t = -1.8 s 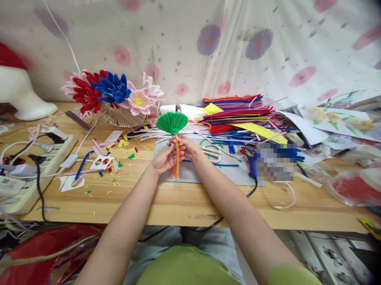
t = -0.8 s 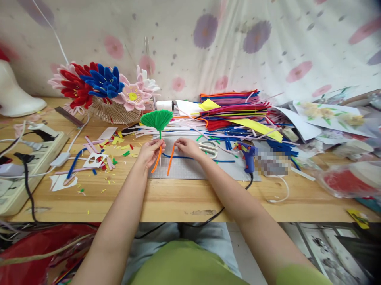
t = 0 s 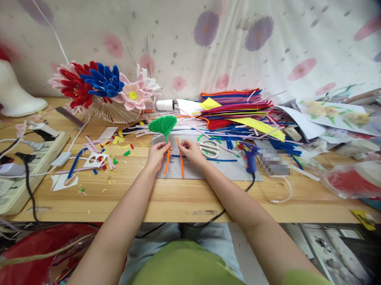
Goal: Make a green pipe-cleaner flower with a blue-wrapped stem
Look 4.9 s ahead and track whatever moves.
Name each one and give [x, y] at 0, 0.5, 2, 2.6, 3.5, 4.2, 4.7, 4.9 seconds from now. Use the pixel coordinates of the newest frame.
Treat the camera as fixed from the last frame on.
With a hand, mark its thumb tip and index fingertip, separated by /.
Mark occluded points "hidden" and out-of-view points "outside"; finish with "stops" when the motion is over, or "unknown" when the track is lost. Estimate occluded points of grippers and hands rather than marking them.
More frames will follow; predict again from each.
green pipe-cleaner flower with orange stem: [164, 128] [165, 130] [169, 129] [179, 126] [162, 135] [152, 133] [150, 131] [146, 132]
left hand: [172, 144]/[170, 144] [174, 145]/[170, 145] [171, 143]/[173, 147] [146, 137]/[149, 144] [169, 142]/[168, 144] [163, 138]/[162, 141] [159, 137]/[159, 139] [159, 139]/[157, 138]
right hand: [178, 146]/[180, 149] [171, 145]/[174, 147] [168, 141]/[172, 143] [176, 138]/[176, 139] [164, 152]/[168, 153] [165, 147]/[164, 152] [165, 149]/[164, 151] [176, 147]/[174, 151]

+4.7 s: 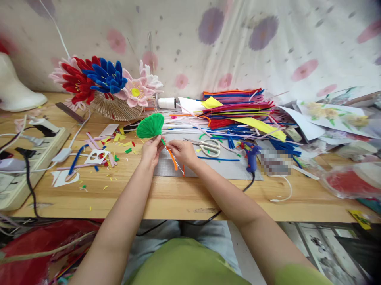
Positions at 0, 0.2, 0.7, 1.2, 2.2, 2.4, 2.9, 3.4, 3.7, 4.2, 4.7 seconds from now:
green pipe-cleaner flower with orange stem: [152, 128] [148, 129] [154, 125] [168, 127] [182, 133] stops
blue hot glue gun: [251, 152] [251, 152] [251, 152] [250, 150] [205, 142] stops
left hand: [161, 135]/[161, 136] [161, 136]/[159, 136] [170, 142]/[165, 132] [178, 148]/[174, 138] [183, 154]/[180, 146] stops
right hand: [167, 146]/[166, 149] [178, 145]/[176, 148] [236, 168]/[243, 173] [243, 152]/[247, 153] [196, 144]/[198, 148] [196, 144]/[198, 148] [196, 144]/[197, 146] [195, 147]/[200, 152] [196, 149]/[199, 153] [195, 148]/[199, 152] [195, 144]/[196, 144]

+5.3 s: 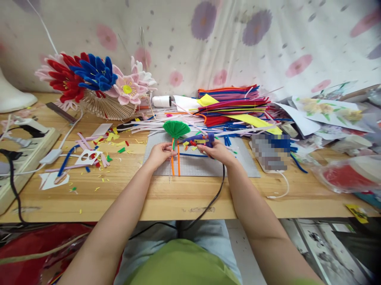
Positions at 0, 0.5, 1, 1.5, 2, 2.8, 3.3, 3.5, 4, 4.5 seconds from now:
short orange pipe cleaner: [179, 158] [179, 158] [179, 158] [179, 158] [186, 152] [175, 160] stops
blue hot glue gun: [205, 141] [247, 144] [248, 147] [249, 151] stops
right hand: [198, 146]/[200, 150] [237, 144]/[239, 147] [240, 151]/[247, 151] [194, 156]/[195, 157] [183, 142]/[185, 146] [174, 150]/[176, 153] [174, 153]/[177, 156] [175, 148]/[181, 149] [172, 140]/[178, 140] [174, 139]/[185, 138]

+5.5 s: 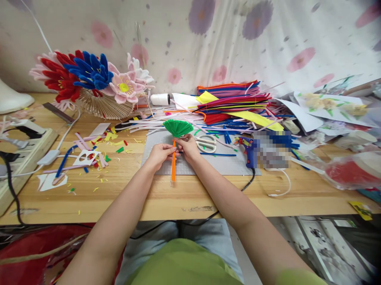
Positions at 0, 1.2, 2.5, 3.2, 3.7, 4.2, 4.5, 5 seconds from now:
green pipe-cleaner flower with orange stem: [178, 130] [192, 124] [180, 127] [171, 125] [163, 123] [168, 127] [170, 129] [167, 128]
short orange pipe cleaner: [174, 162] [184, 151] [175, 161] [171, 157] [162, 154] [163, 158] stops
long blue pipe cleaner: [204, 154] [204, 154] [204, 154] [204, 154] [187, 144] [203, 148] [207, 154] [207, 154]
left hand: [178, 148]/[177, 149] [186, 163]/[190, 151] [177, 143]/[178, 145] [170, 140]/[172, 139] [164, 137]/[165, 134] [168, 141]/[169, 138] [167, 136]/[168, 140] [163, 137]/[168, 137]
right hand: [175, 138]/[186, 136] [188, 130]/[199, 132] [177, 138]/[180, 138] [179, 137]/[182, 136] [183, 145]/[182, 145] [183, 137]/[184, 141] [178, 141]/[177, 142] [178, 143]/[176, 143]

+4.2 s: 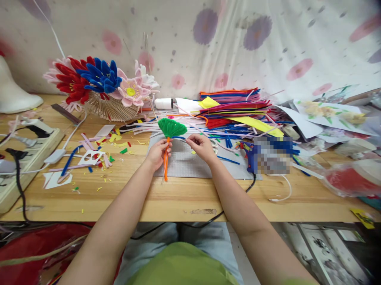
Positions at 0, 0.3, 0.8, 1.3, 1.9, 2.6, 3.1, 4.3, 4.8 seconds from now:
green pipe-cleaner flower with orange stem: [171, 130] [173, 132] [170, 131] [168, 130] [171, 130] [164, 127] [170, 129] [163, 128] [167, 129]
long blue pipe cleaner: [205, 150] [209, 156] [209, 157] [210, 156] [212, 157] [208, 161] [204, 161] [209, 161] [209, 161]
right hand: [186, 139]/[187, 144] [181, 144]/[180, 145] [181, 145]/[179, 146] [184, 145]/[180, 144] [183, 145]/[179, 145] [176, 149]/[177, 153] [177, 144]/[175, 147] [191, 150]/[191, 147] [243, 157]/[253, 165]

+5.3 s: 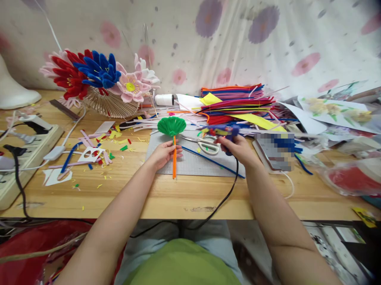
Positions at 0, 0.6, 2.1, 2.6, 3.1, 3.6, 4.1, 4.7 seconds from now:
green pipe-cleaner flower with orange stem: [172, 128] [179, 130] [180, 130] [180, 130] [180, 129] [175, 126] [169, 123] [170, 126]
long blue pipe cleaner: [211, 160] [211, 160] [211, 160] [211, 160] [211, 160] [211, 160] [211, 160] [228, 169]
blue hot glue gun: [227, 134] [208, 137] [205, 138] [205, 137] [211, 137] [269, 143] [252, 149] [250, 151]
right hand: [219, 139]/[217, 142] [199, 141]/[201, 145] [198, 143]/[198, 144] [198, 142]/[197, 142] [202, 143]/[203, 145] [260, 138]/[257, 144] [243, 153]/[254, 154] [184, 148]/[185, 147]

